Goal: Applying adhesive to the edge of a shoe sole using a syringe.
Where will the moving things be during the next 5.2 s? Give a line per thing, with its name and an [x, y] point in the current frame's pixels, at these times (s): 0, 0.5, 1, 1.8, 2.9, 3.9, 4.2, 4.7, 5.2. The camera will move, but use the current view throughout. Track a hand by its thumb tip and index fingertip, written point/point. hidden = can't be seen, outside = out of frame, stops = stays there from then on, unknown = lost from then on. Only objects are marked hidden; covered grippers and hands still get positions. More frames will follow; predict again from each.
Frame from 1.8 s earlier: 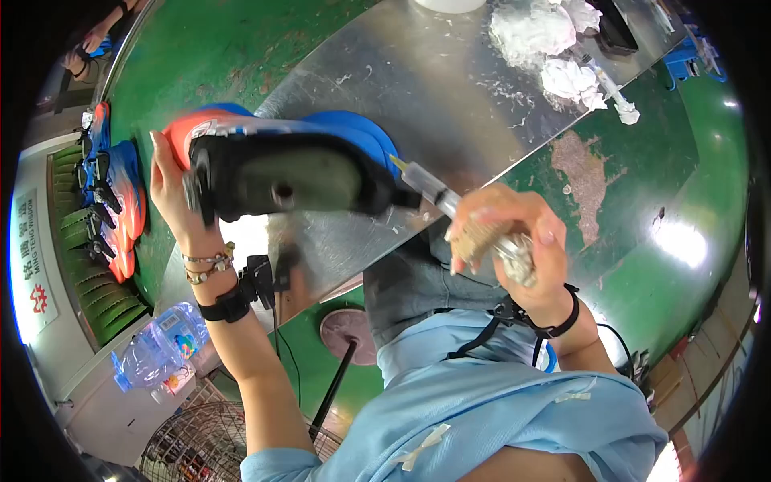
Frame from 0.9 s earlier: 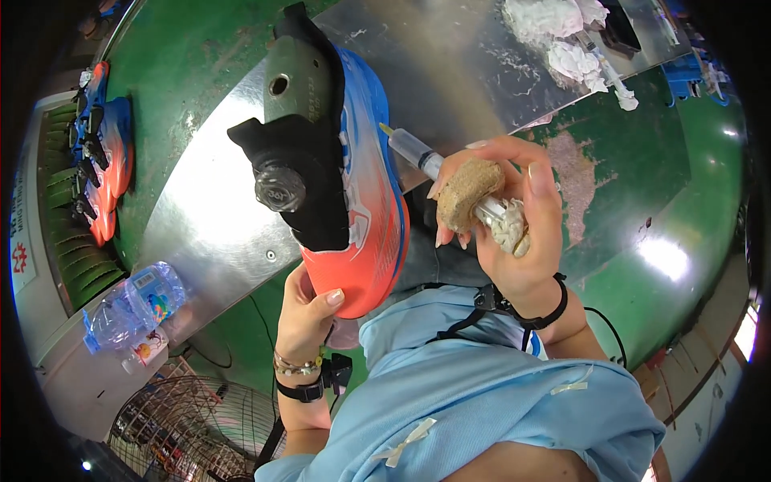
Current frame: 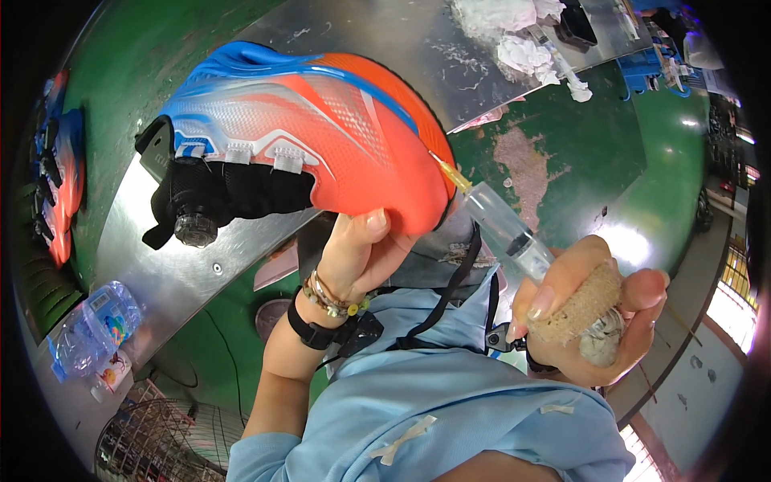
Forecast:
glue syringe with padded grip: [516, 239] [543, 201] [534, 182] [612, 146] [533, 83] [632, 183] [609, 268] [509, 154] [390, 146]
orange and blue sneaker: [307, 145] [323, 111] [320, 58] [157, 37] [69, 143] stops
orange and blue sneaker: hidden hidden hidden outside hidden [213, 238] [250, 220] [202, 162] [185, 122]
left hand: [370, 215]/[400, 154] [402, 145]/[436, 107] [392, 61]/[433, 61] [169, 51]/[206, 35] outside [228, 297]/[69, 92] [282, 367]/[90, 59] [94, 244]/[113, 17] [59, 110]/[95, 42]
right hand: [676, 300]/[658, 274] [656, 325]/[652, 274] [624, 346]/[605, 311] [645, 293]/[657, 186] [580, 116]/[530, 87] unknown

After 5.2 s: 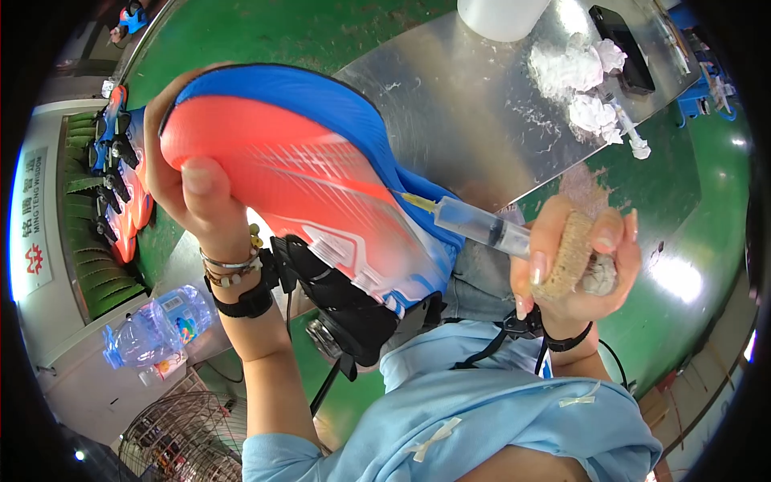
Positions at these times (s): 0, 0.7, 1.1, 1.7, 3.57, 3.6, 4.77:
glue syringe with padded grip: [488, 229] [503, 251] [492, 227] [465, 210] [588, 273] [588, 270] [636, 197]
orange and blue sneaker: [325, 199] [322, 198] [330, 186] [355, 225] [471, 202] [474, 200] [465, 200]
left hand: [188, 176]/[189, 83] [180, 115]/[200, 96] [204, 140]/[218, 128] [314, 318]/[322, 303] [490, 204]/[509, 154] [490, 200]/[509, 151] [456, 224]/[490, 198]
right hand: [636, 216]/[603, 252] [615, 248]/[563, 271] [602, 253]/[507, 259] [566, 216]/[510, 167] [638, 405]/[612, 353] [633, 406]/[607, 355] [586, 360]/[586, 234]

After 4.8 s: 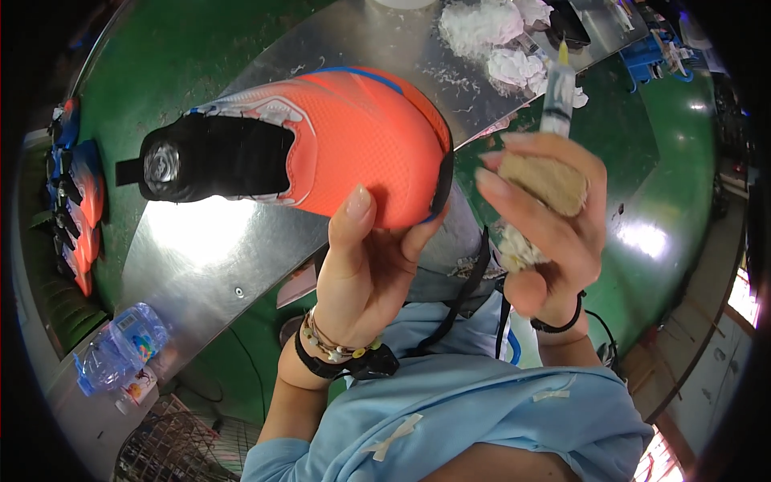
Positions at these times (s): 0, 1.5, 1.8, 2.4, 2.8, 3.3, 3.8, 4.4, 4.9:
glue syringe with padded grip: [557, 114] [493, 70] [496, 51] [531, 80] [504, 81] [613, 231] [520, 340] [372, 199] [333, 213]
orange and blue sneaker: [307, 145] hidden hidden hidden [88, 190] stops
orange and blue sneaker: hidden outside outside outside [236, 303] hidden hidden [50, 241] [180, 185]
left hand: [349, 188]/[394, 158] outside outside outside [179, 215]/[169, 183] [151, 286]/[90, 148] [247, 393]/[87, 110] [93, 239]/[78, 91] [57, 180]/[68, 120]
right hand: [527, 330]/[501, 172] [498, 120]/[490, 84] [518, 104]/[515, 82] [538, 112]/[530, 85] [513, 84]/[499, 63] unknown

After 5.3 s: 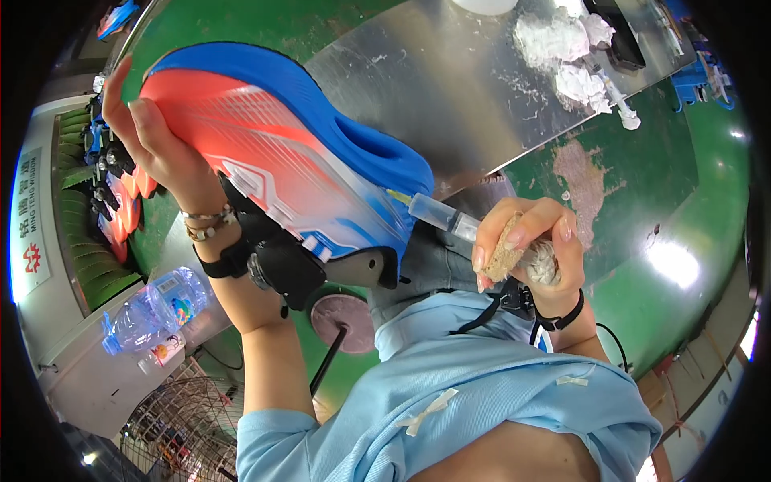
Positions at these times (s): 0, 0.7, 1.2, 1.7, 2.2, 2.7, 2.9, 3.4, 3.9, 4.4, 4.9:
glue syringe with padded grip: [452, 221] [469, 183] [441, 168] [443, 193] [455, 229] [545, 256] [577, 249] [594, 231] [569, 211] [625, 200] [600, 134]
orange and blue sneaker: [295, 163] [309, 138] [300, 178] [359, 201] [367, 205] [379, 182] [389, 164] [403, 131] [392, 87] [390, 102] [195, 71]
left hand: [132, 89]/[126, 62] [190, 82]/[187, 78] [195, 213]/[197, 199] [358, 301]/[349, 261] [372, 303]/[372, 254] [439, 262]/[456, 198] [461, 230]/[476, 170] [483, 165]/[502, 116] [471, 99]/[498, 94] [468, 136]/[488, 128] [178, 100]/[217, 92]
right hand: [581, 214]/[500, 242] [564, 200]/[488, 209] [515, 180]/[456, 178] [528, 189]/[490, 144] [552, 222]/[480, 194] [589, 312]/[623, 214] [675, 308]/[669, 222] [680, 335]/[640, 293] [648, 353]/[580, 297] [659, 354]/[655, 256] [628, 254]/[594, 160]

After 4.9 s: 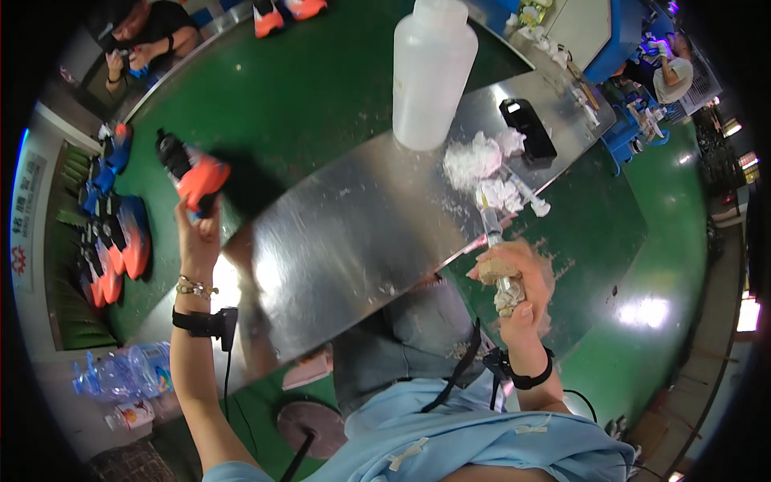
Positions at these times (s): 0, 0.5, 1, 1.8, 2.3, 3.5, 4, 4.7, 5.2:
glue syringe with padded grip: [493, 231] [459, 208] [467, 232] [476, 205] [491, 216] [498, 218] [489, 291] [487, 270] [409, 262]
orange and blue sneaker: [193, 171] [151, 193] [141, 202] stops
orange and blue sneaker: hidden hidden outside outside outside [283, 338] outside [315, 285] [289, 250]
left hand: [181, 196]/[212, 198] [159, 238]/[159, 231] [244, 315]/[227, 283] [298, 221]/[292, 214] [423, 34]/[429, 55] [224, 398]/[222, 382] [268, 307]/[244, 222] [310, 338]/[281, 185] [225, 244]/[189, 159]
right hand: [526, 306]/[495, 251] [454, 268]/[454, 230] [479, 228]/[474, 205] [505, 237]/[483, 217] [530, 243]/[509, 221] [516, 222]/[498, 205] [653, 312]/[574, 290] [631, 285]/[624, 283] [541, 238]/[493, 259]

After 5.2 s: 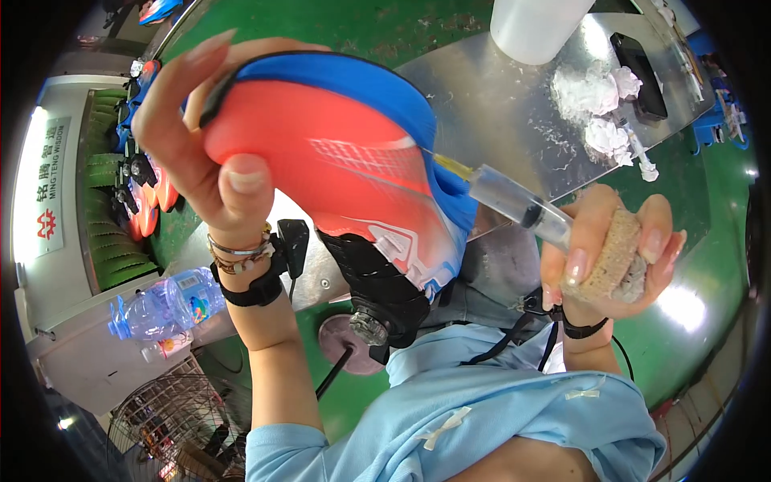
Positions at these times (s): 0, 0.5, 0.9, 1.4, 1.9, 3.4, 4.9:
glue syringe with padded grip: [526, 211] [488, 221] [499, 237] [496, 213] [481, 194] [580, 305] [590, 263]
orange and blue sneaker: [355, 181] [340, 175] [337, 177] [354, 163] [397, 205] [437, 211] [457, 122]
left hand: [238, 176]/[191, 54] [194, 129]/[189, 69] [183, 100]/[181, 63] [223, 114]/[216, 114] [272, 272]/[280, 260] [461, 265]/[496, 219] [530, 141]/[548, 151]
right hand: [688, 235]/[645, 248] [631, 223]/[567, 239] [618, 242]/[562, 240] [592, 235]/[531, 240] [571, 209]/[507, 214] [685, 367]/[629, 377] [611, 375]/[571, 339]

